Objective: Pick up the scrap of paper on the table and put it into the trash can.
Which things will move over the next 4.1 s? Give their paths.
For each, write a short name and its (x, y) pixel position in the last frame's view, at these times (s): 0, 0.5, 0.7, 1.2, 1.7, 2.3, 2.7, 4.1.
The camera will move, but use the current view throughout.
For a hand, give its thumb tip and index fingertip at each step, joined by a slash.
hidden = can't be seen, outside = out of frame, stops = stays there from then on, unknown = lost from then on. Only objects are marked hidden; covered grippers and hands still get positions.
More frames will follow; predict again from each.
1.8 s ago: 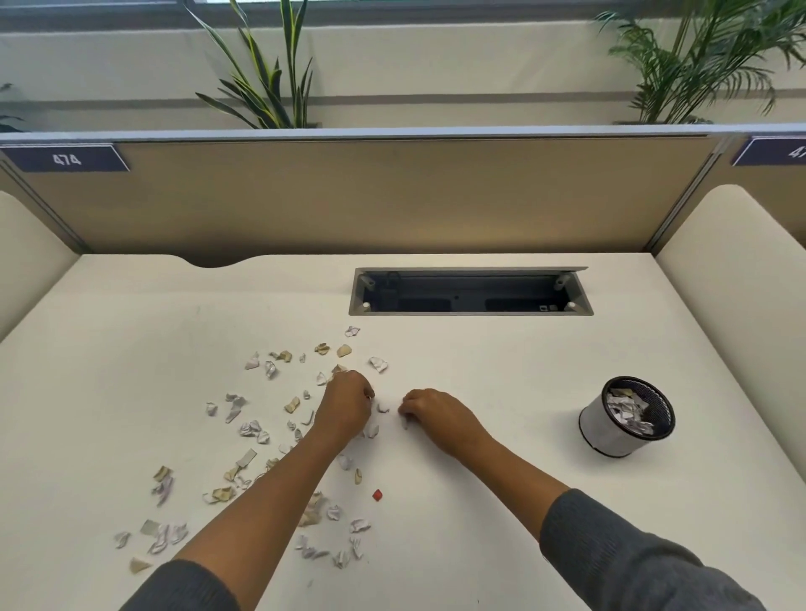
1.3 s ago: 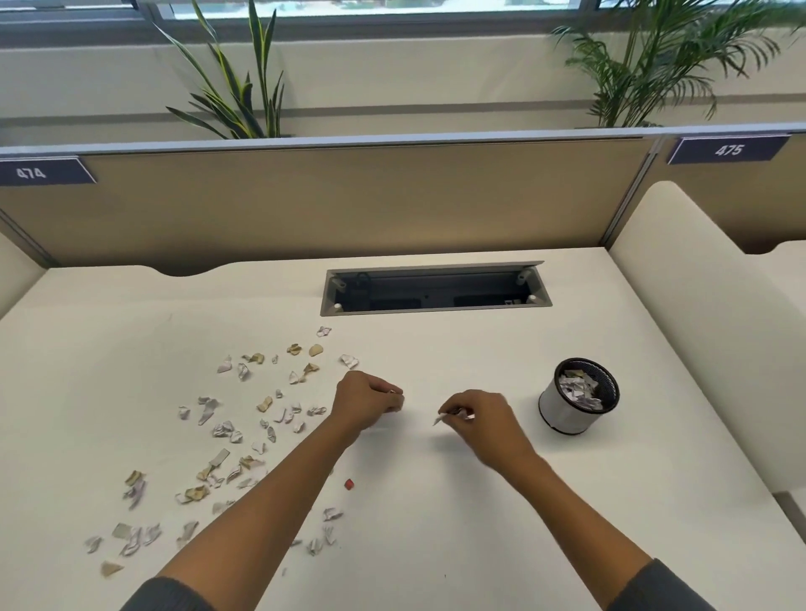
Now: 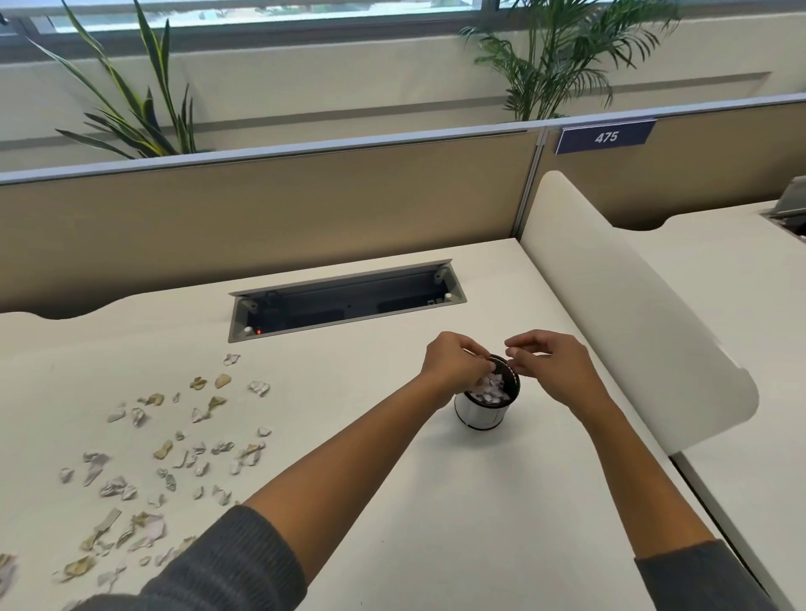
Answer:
bunch of paper scraps: hidden hidden hidden hidden hidden (214, 477) (225, 484) (475, 383)
left hand: (486, 365)/(488, 363) (412, 378)/(427, 374) (356, 403)/(372, 395) (222, 451)/(218, 422) (224, 463)/(225, 432) (187, 486)/(205, 488) (204, 494)/(221, 497) (460, 382)/(470, 378)
right hand: (513, 354)/(507, 348) (492, 363)/(483, 358) (443, 371)/(435, 368) (300, 475)/(295, 459) (236, 484)/(243, 430) (250, 485)/(251, 501) (290, 493)/(285, 499) (491, 366)/(487, 359)

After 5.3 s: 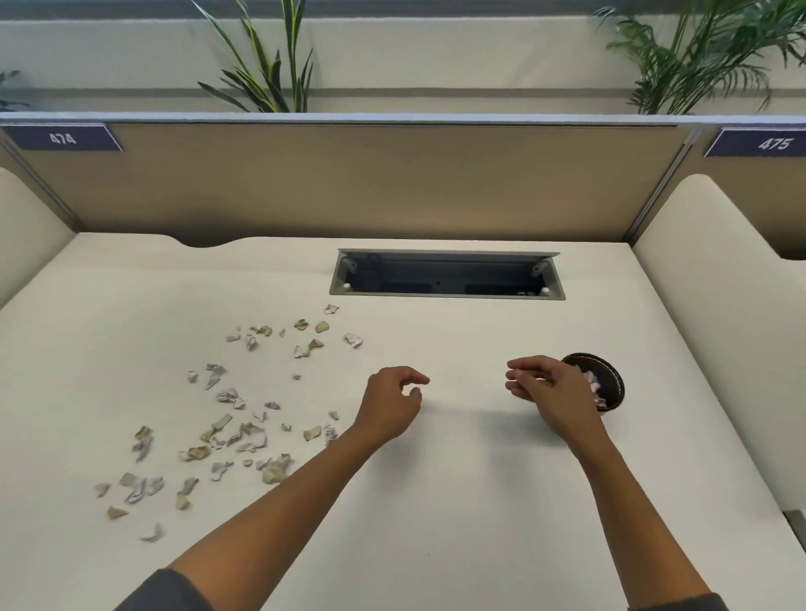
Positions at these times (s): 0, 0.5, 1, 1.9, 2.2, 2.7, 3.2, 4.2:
small red scrap: (342, 458) (342, 458) (342, 458) (361, 481) (368, 491) stops
bunch of paper scraps: (276, 469) (274, 471) (272, 474) (262, 501) (267, 493) (341, 467) (493, 415) hidden
bunch of white paper scraps: hidden (330, 435) (330, 435) (333, 488) (364, 474) (513, 390) (589, 385) hidden
left hand: (414, 389)/(429, 381) (305, 434)/(310, 402) (301, 503)/(286, 438) (262, 497)/(268, 500) (281, 491)/(283, 487) (353, 457)/(352, 452) (499, 406)/(496, 401) (550, 357)/(564, 352)
right hand: (519, 375)/(510, 369) (392, 434)/(384, 426) (310, 469)/(320, 415) (342, 496)/(336, 503) (362, 476)/(357, 478) (519, 386)/(520, 375) (605, 372)/(599, 361) (613, 378)/(606, 367)

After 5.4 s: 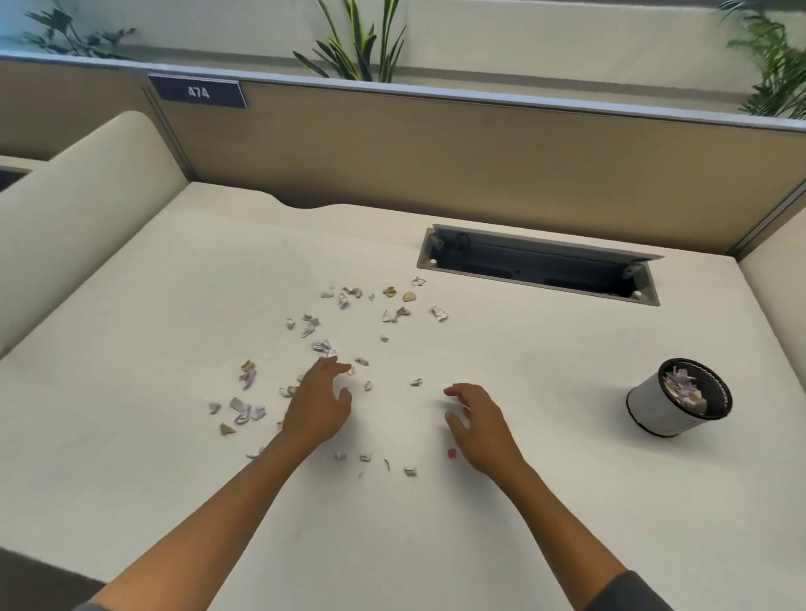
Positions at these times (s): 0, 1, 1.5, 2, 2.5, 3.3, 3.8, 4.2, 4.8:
bunch of paper scraps: hidden (319, 404) (331, 410) (346, 416) (360, 423) (352, 424) (401, 417) (414, 406) (414, 413)
bunch of white paper scraps: hidden hidden hidden (476, 426) (421, 461) (426, 456) (489, 454) (424, 490) (462, 467)
left hand: (346, 390)/(349, 366) (310, 409)/(321, 387) (325, 430)/(341, 429) (341, 433)/(353, 433) (356, 423)/(365, 417) (356, 424)/(364, 418) (410, 417)/(416, 413) (426, 405)/(430, 402) (421, 410)/(425, 407)
right hand: (451, 413)/(448, 392) (334, 465)/(327, 439) (389, 473)/(377, 472) (471, 427)/(456, 429) (419, 457)/(412, 466) (424, 463)/(418, 465) (477, 470)/(469, 465) (424, 497)/(414, 485) (466, 468)/(460, 470)

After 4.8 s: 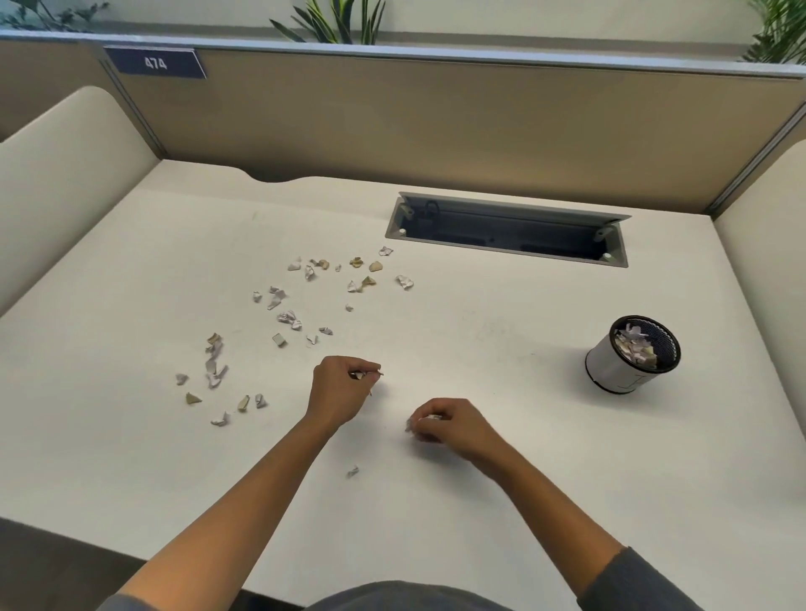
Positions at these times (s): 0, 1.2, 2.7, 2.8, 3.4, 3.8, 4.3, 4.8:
bunch of paper scraps: (369, 377) (639, 340) hidden hidden hidden hidden hidden hidden
handful of crumpled paper scraps: (243, 404) (243, 404) (243, 404) (243, 404) (243, 404) (266, 394) (261, 392) (251, 394)
left hand: (376, 374)/(381, 371) (644, 331)/(626, 326) (325, 350)/(336, 344) (310, 359)/(321, 353) (279, 397)/(216, 402) (283, 394)/(268, 386) (266, 396)/(271, 390) (250, 384)/(258, 380)
right hand: (417, 427)/(412, 429) (693, 323)/(681, 315) (357, 469)/(351, 459) (355, 466)/(351, 465) (350, 422)/(347, 427) (327, 402)/(325, 405) (311, 385)/(312, 389) (251, 382)/(250, 383)

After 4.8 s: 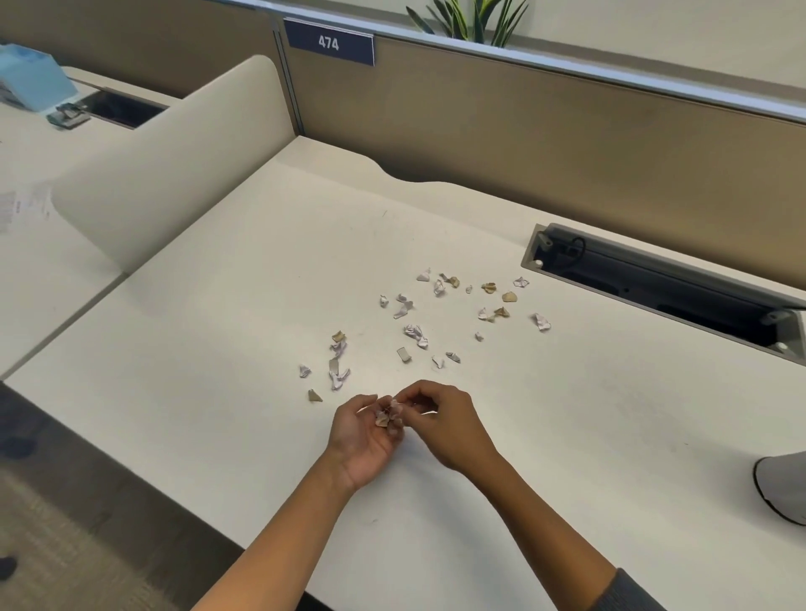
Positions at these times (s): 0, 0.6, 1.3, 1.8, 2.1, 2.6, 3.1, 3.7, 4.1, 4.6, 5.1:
handful of crumpled paper scraps: (385, 415) (302, 405) (262, 394) (293, 393) (316, 393) (314, 399) (317, 394) (327, 387) (331, 383) (381, 385) (481, 411)
clump of white paper scraps: (416, 335) (416, 335) (416, 335) (416, 335) (416, 335) (416, 335) (416, 335) (409, 339) (405, 342) (459, 384) (519, 431)
left hand: (384, 402)/(396, 402) (297, 393)/(295, 398) (265, 381)/(266, 383) (298, 378)/(297, 382) (322, 376)/(326, 383) (320, 383)/(321, 384) (321, 378)/(324, 380) (328, 366)/(329, 371) (336, 365)/(336, 368) (385, 370)/(387, 372) (483, 383)/(488, 396)
right hand: (397, 407)/(396, 408) (345, 367)/(346, 350) (306, 391)/(309, 384) (361, 403)/(356, 409) (360, 389)/(359, 388) (354, 360)/(350, 351) (351, 376)/(353, 376) (383, 349)/(399, 329) (404, 363)/(400, 356) (433, 387)/(432, 396) (520, 415)/(513, 410)

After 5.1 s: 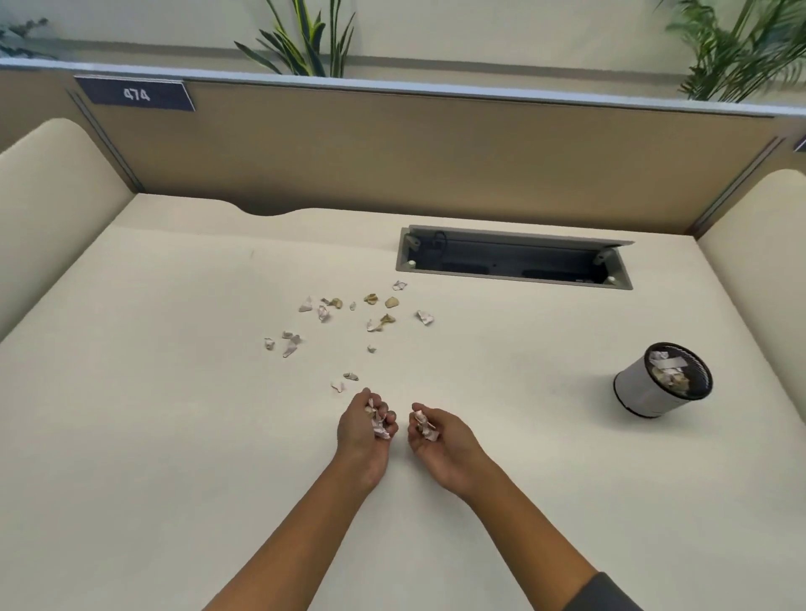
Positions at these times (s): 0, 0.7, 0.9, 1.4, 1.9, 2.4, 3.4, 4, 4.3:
handful of crumpled paper scraps: (379, 422) (548, 410) (621, 389) (702, 359) (690, 365) (680, 370) hidden hidden hidden
few small paper scraps: (345, 382) (345, 382) (345, 382) (345, 382) (345, 382) (345, 382) (345, 382) (377, 349) (376, 350)
left hand: (377, 394)/(382, 406) (510, 362)/(532, 374) (513, 396)/(491, 375) (516, 424)/(494, 379) (511, 422)/(493, 381) (503, 425)/(494, 387) (379, 379)/(332, 363) (384, 351)/(380, 347) (376, 358)/(380, 355)
right hand: (419, 412)/(411, 409) (549, 393)/(542, 385) (627, 366)/(619, 361) (731, 333)/(691, 332) (668, 373)/(659, 360) (708, 369)/(701, 366) (480, 364)/(472, 360) (444, 354)/(438, 349) (415, 326)/(422, 309)

